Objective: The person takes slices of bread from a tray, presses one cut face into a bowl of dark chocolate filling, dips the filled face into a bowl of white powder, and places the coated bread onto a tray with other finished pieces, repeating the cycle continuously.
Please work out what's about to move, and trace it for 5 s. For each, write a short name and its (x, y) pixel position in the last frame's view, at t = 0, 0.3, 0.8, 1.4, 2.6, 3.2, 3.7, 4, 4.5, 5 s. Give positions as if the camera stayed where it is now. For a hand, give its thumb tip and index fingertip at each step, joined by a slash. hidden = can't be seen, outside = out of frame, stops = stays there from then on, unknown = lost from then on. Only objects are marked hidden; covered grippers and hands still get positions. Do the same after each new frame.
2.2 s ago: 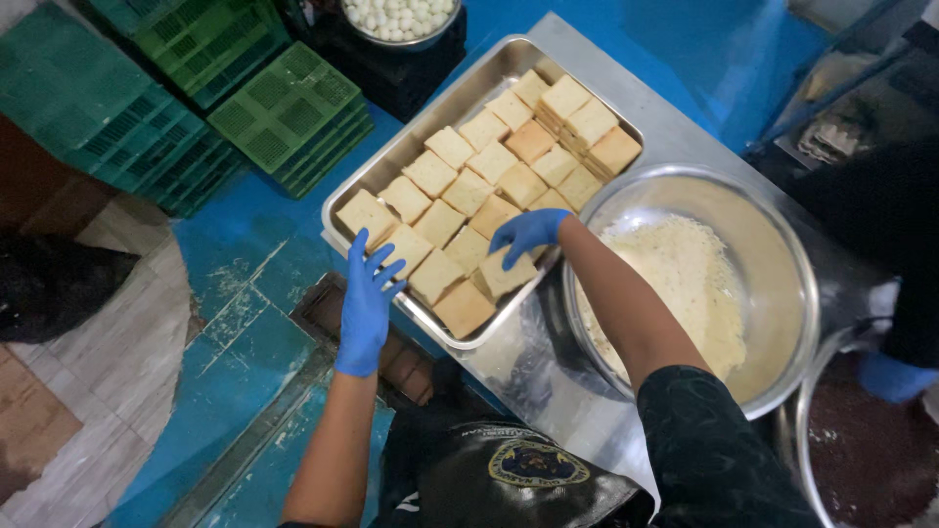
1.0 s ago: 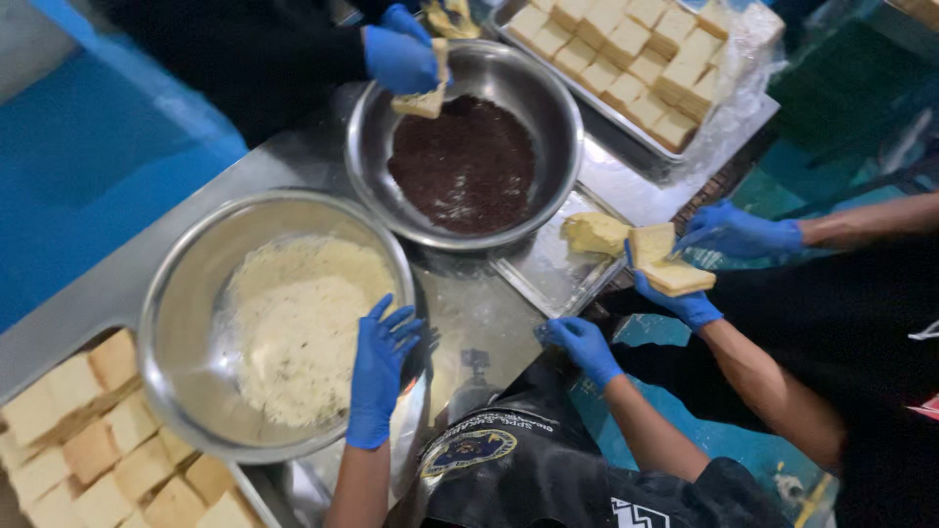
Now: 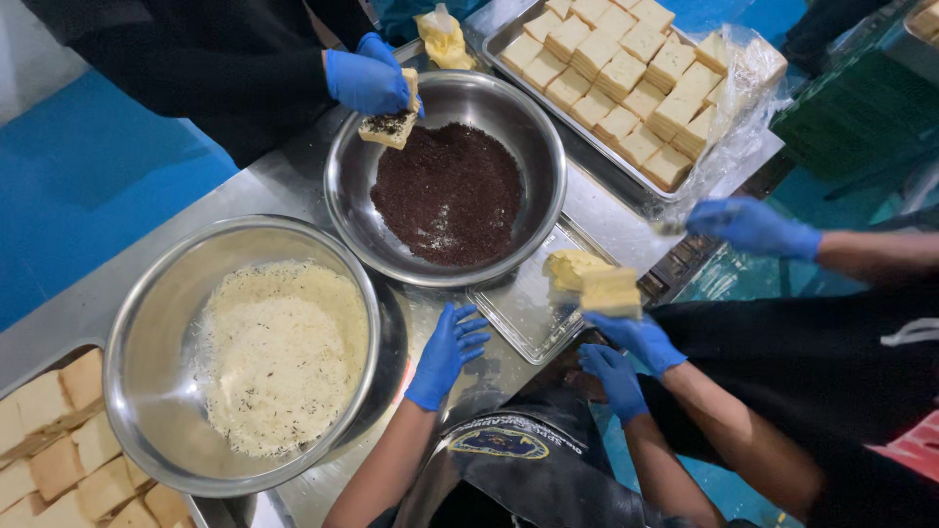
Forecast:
folded bread sandwich: (610, 292) (610, 292) (510, 313) (453, 323) (405, 235) (428, 209) stops
left hand: (448, 307)/(475, 308) (469, 306)/(492, 312) (489, 309)/(488, 307) (447, 323)/(461, 306) (396, 255)/(404, 236) (415, 207)/(425, 204) (412, 205)/(430, 203) stops
right hand: (585, 342)/(581, 334) (510, 330)/(536, 311) (523, 321)/(536, 303) (482, 360)/(471, 338) (479, 238)/(474, 238) (458, 189)/(452, 190) (450, 192)/(445, 192) (449, 194)/(444, 196) (440, 196)/(434, 197) (439, 199)/(432, 198)

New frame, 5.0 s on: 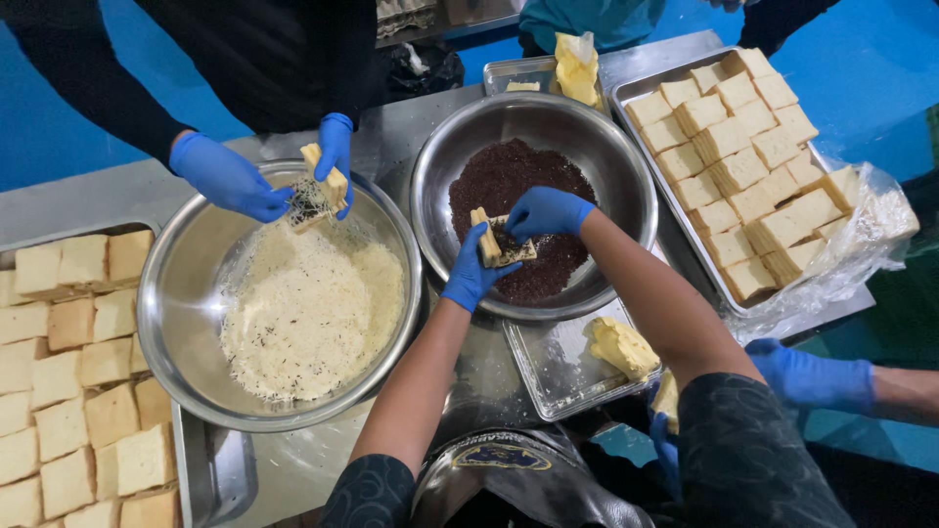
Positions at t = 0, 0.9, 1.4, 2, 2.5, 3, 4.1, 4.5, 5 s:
folded bread sandwich: (503, 241) (314, 290) (230, 338) (284, 326) (287, 321) (286, 324) (285, 317) (115, 375) (71, 461)
left hand: (483, 221)/(500, 220) (272, 286)/(306, 268) (193, 337)/(224, 313) (253, 318)/(283, 304) (256, 312)/(286, 301) (250, 312)/(285, 299) (256, 306)/(243, 301) (47, 524)/(39, 494) outside
right hand: (515, 228)/(508, 223) (378, 301)/(372, 278) (326, 322)/(313, 302) (303, 294)/(303, 288) (287, 294)/(285, 284) (286, 309)/(280, 302) (302, 313)/(304, 291) (131, 361)/(117, 339) (71, 461)/(77, 462)

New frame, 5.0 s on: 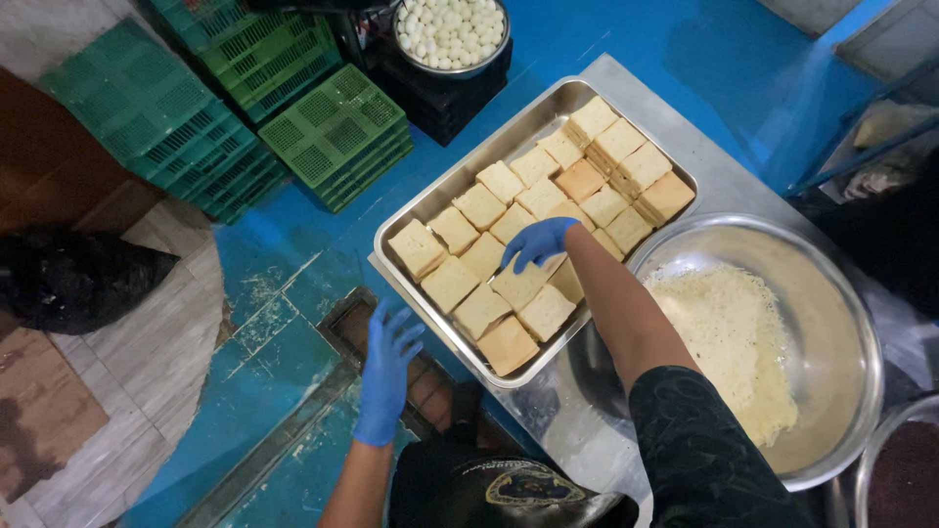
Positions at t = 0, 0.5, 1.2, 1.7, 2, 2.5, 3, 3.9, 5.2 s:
left hand: (385, 327)/(388, 303) (468, 314)/(475, 284) (800, 527)/(811, 524) outside outside outside outside (870, 511)/(882, 513) outside
right hand: (513, 274)/(500, 271) (544, 286)/(552, 262) outside outside outside outside outside outside outside

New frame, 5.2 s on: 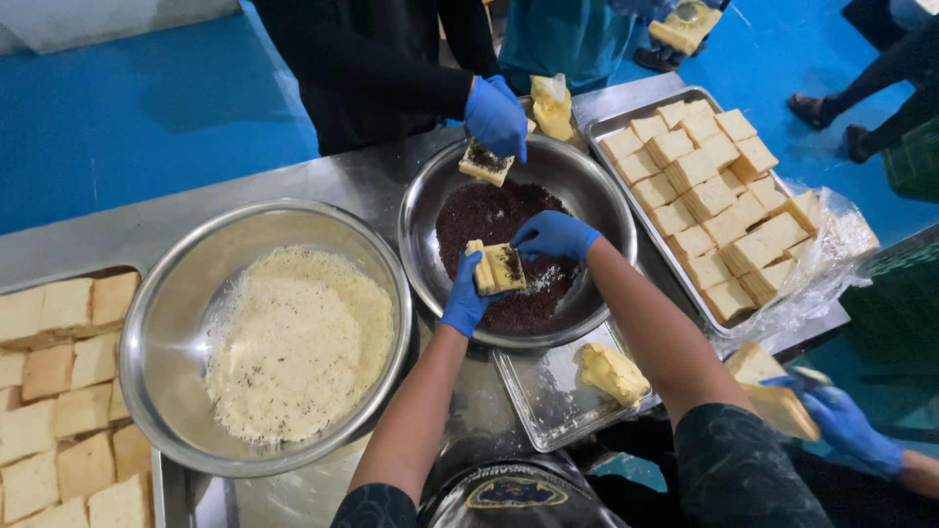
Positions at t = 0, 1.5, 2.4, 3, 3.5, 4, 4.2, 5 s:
folded bread sandwich: (496, 268) (476, 282) (149, 456) (217, 409) (254, 377) (258, 375) (254, 378) (251, 383)
left hand: (476, 249)/(488, 242) (452, 264)/(481, 254) (158, 439)/(179, 391) (215, 388)/(235, 360) (244, 353)/(286, 334) (243, 354)/(279, 337) (233, 358)/(274, 337) (266, 377)/(230, 349)
right hand: (517, 249)/(511, 248) (526, 233)/(521, 229) (340, 365)/(336, 355) (323, 344)/(315, 336) (271, 338)/(271, 334) (275, 355)/(261, 353) (262, 356)/(248, 345) (296, 343)/(287, 341)

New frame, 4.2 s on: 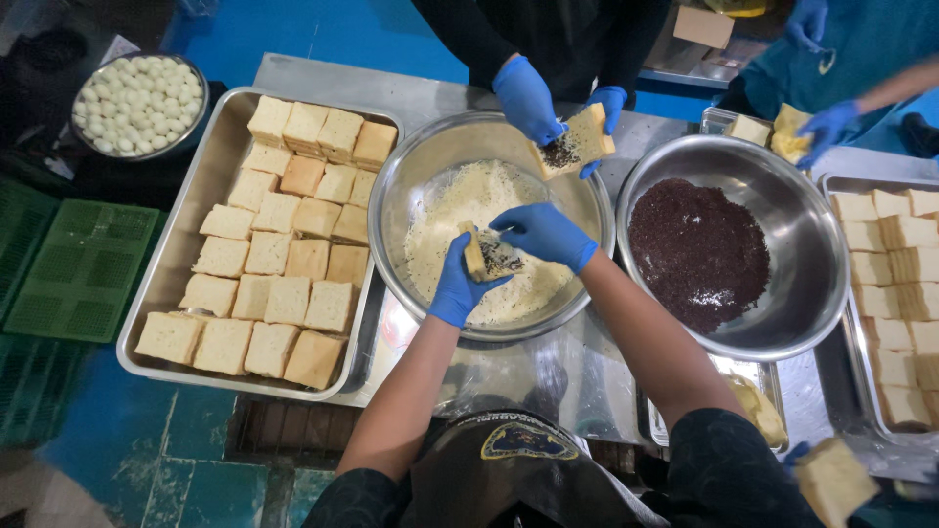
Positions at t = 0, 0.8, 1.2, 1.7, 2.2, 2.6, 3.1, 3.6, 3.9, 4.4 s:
folded bread sandwich: (491, 257) (488, 259) (449, 249) (253, 251) (249, 287) stops
folded bread sandwich: (836, 481) (836, 481) (836, 481) (836, 481) (836, 481) (836, 481) (836, 481) (827, 388) outside outside
left hand: (465, 234)/(492, 234) (489, 261)/(472, 225) (432, 237)/(414, 234) (142, 424)/(141, 399) (128, 458)/(125, 433) (194, 346)/(218, 315) (526, 302)/(536, 278) (619, 354)/(617, 350) (638, 345)/(625, 326) (628, 297)/(636, 286)
right hand: (502, 242)/(493, 228) (516, 246)/(502, 242) (463, 259)/(458, 234) (251, 245)/(232, 236) (235, 287)/(228, 282) (292, 276)/(287, 246) (630, 409)/(650, 398) (637, 384)/(685, 360) (633, 398)/(681, 360) (667, 351)/(695, 314)

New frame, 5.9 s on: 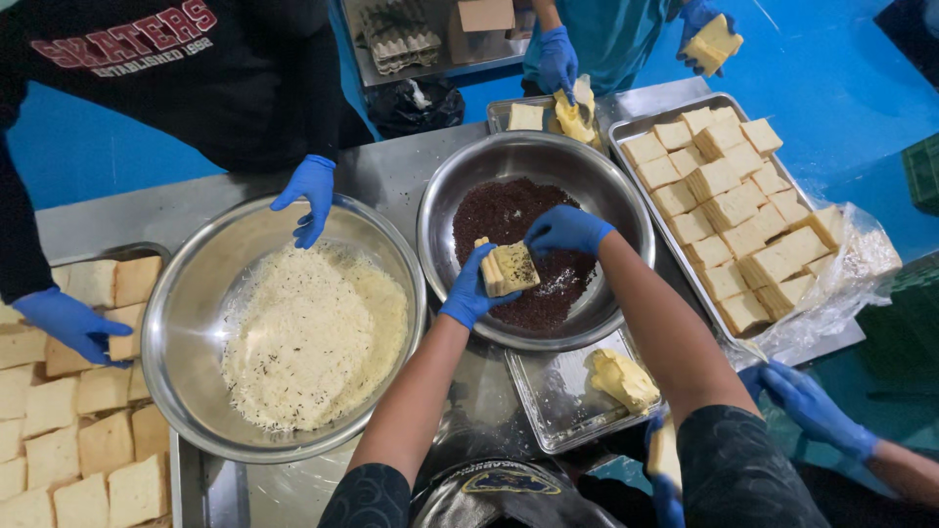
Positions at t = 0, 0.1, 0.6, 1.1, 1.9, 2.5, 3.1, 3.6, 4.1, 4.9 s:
folded bread sandwich: (508, 268) (509, 270) (507, 271) (503, 270) (242, 378) (253, 396) (289, 367) (298, 359) (292, 362) (264, 376)
left hand: (487, 243)/(504, 244) (486, 243)/(505, 243) (482, 242)/(499, 246) (475, 242)/(494, 246) (189, 382)/(219, 351) (203, 397)/(233, 368) (243, 357)/(272, 343) (249, 348)/(282, 334) (247, 349)/(278, 333) (213, 372)/(246, 348)
right hand: (537, 251)/(528, 247) (534, 252)/(525, 248) (518, 255)/(509, 250) (523, 252)/(515, 248) (369, 340)/(352, 312) (351, 327)/(349, 313) (304, 335)/(301, 325) (309, 328)/(303, 326) (301, 331)/(289, 330) (361, 365)/(358, 361)

